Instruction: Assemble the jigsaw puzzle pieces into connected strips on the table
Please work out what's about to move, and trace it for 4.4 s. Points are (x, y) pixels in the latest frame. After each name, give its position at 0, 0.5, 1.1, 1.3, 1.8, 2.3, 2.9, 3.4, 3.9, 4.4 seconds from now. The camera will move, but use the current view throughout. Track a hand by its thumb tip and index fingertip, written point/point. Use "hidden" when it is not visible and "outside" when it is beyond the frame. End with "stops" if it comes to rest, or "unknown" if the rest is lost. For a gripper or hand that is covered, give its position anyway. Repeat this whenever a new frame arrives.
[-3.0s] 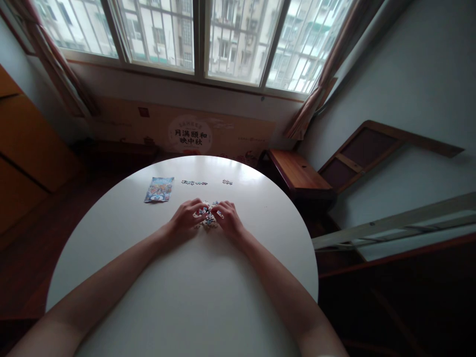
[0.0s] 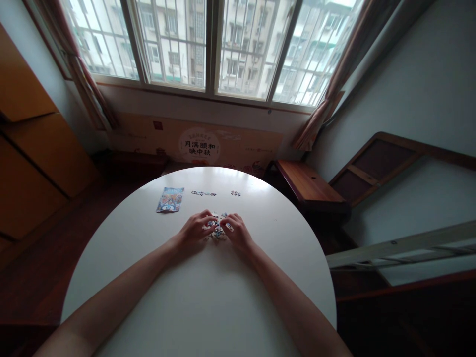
small jigsaw puzzle piece: hidden hidden hidden hidden hidden (215, 218) (213, 217) (214, 220) (201, 205) (195, 206)
left hand: (215, 227)/(219, 222) (214, 226)/(218, 221) (215, 224)/(218, 219) (215, 221)/(216, 217) (215, 223)/(216, 219) (214, 223)/(215, 223) (216, 224)/(215, 223) (216, 225)/(215, 224) (202, 209)/(202, 206) (192, 207)/(194, 201)
right hand: (221, 225)/(220, 227) (221, 224)/(220, 226) (221, 223)/(220, 224) (222, 221)/(221, 222) (221, 222)/(220, 223) (220, 223)/(219, 224) (220, 222)/(219, 225) (219, 224)/(218, 227) (216, 241)/(212, 232) (214, 238)/(211, 229)

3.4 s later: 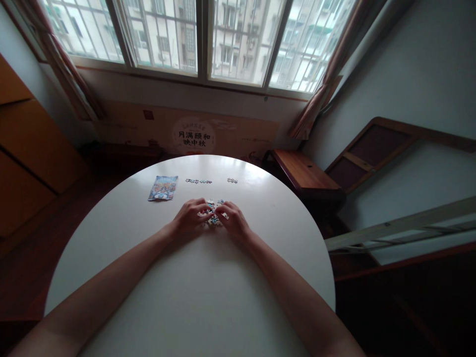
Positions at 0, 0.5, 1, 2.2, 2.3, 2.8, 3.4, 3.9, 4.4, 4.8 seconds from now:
small jigsaw puzzle piece: (210, 208) (197, 194) (190, 196) (186, 187) stops
left hand: (213, 214)/(212, 213) (198, 198)/(197, 196) (188, 197)/(190, 191) (193, 198)/(188, 190) (192, 197)/(187, 188) (192, 197)/(187, 186) (192, 197)/(187, 186) (192, 197)/(187, 187) (192, 196)/(190, 187) (200, 202)/(201, 203)
right hand: (216, 213)/(215, 215) (213, 230)/(209, 221) (211, 227)/(207, 218) (212, 224)/(208, 218) (212, 224)/(208, 217) (212, 223)/(207, 217) (212, 222)/(207, 217) (212, 222)/(208, 218) (215, 223)/(209, 217) (213, 229)/(211, 220)

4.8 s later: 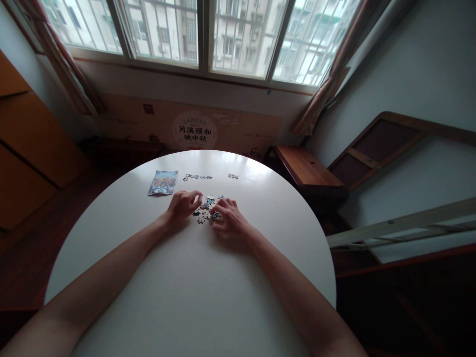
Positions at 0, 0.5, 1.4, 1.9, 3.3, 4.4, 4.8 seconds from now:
left hand: (201, 198)/(201, 198) (201, 198)/(202, 199) (211, 212)/(213, 205) (209, 208)/(212, 202) stops
right hand: (214, 224)/(211, 216) (213, 219)/(212, 214) (215, 210)/(212, 205) (216, 208)/(214, 202) (224, 203)/(223, 199) stops

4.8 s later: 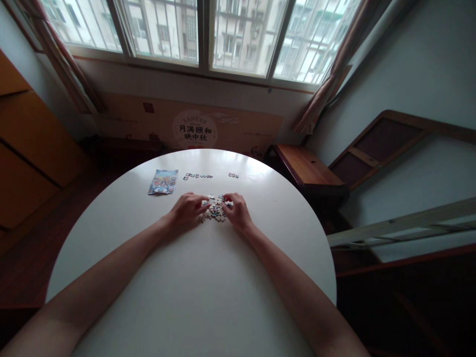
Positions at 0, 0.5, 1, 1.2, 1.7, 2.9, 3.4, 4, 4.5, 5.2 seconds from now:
right hand: (223, 202)/(222, 199) (223, 203)/(221, 199) (223, 203)/(221, 199) (223, 203)/(221, 199) (223, 203)/(221, 199) (213, 210)/(212, 210) (214, 208)/(215, 206) (215, 208)/(215, 206) stops

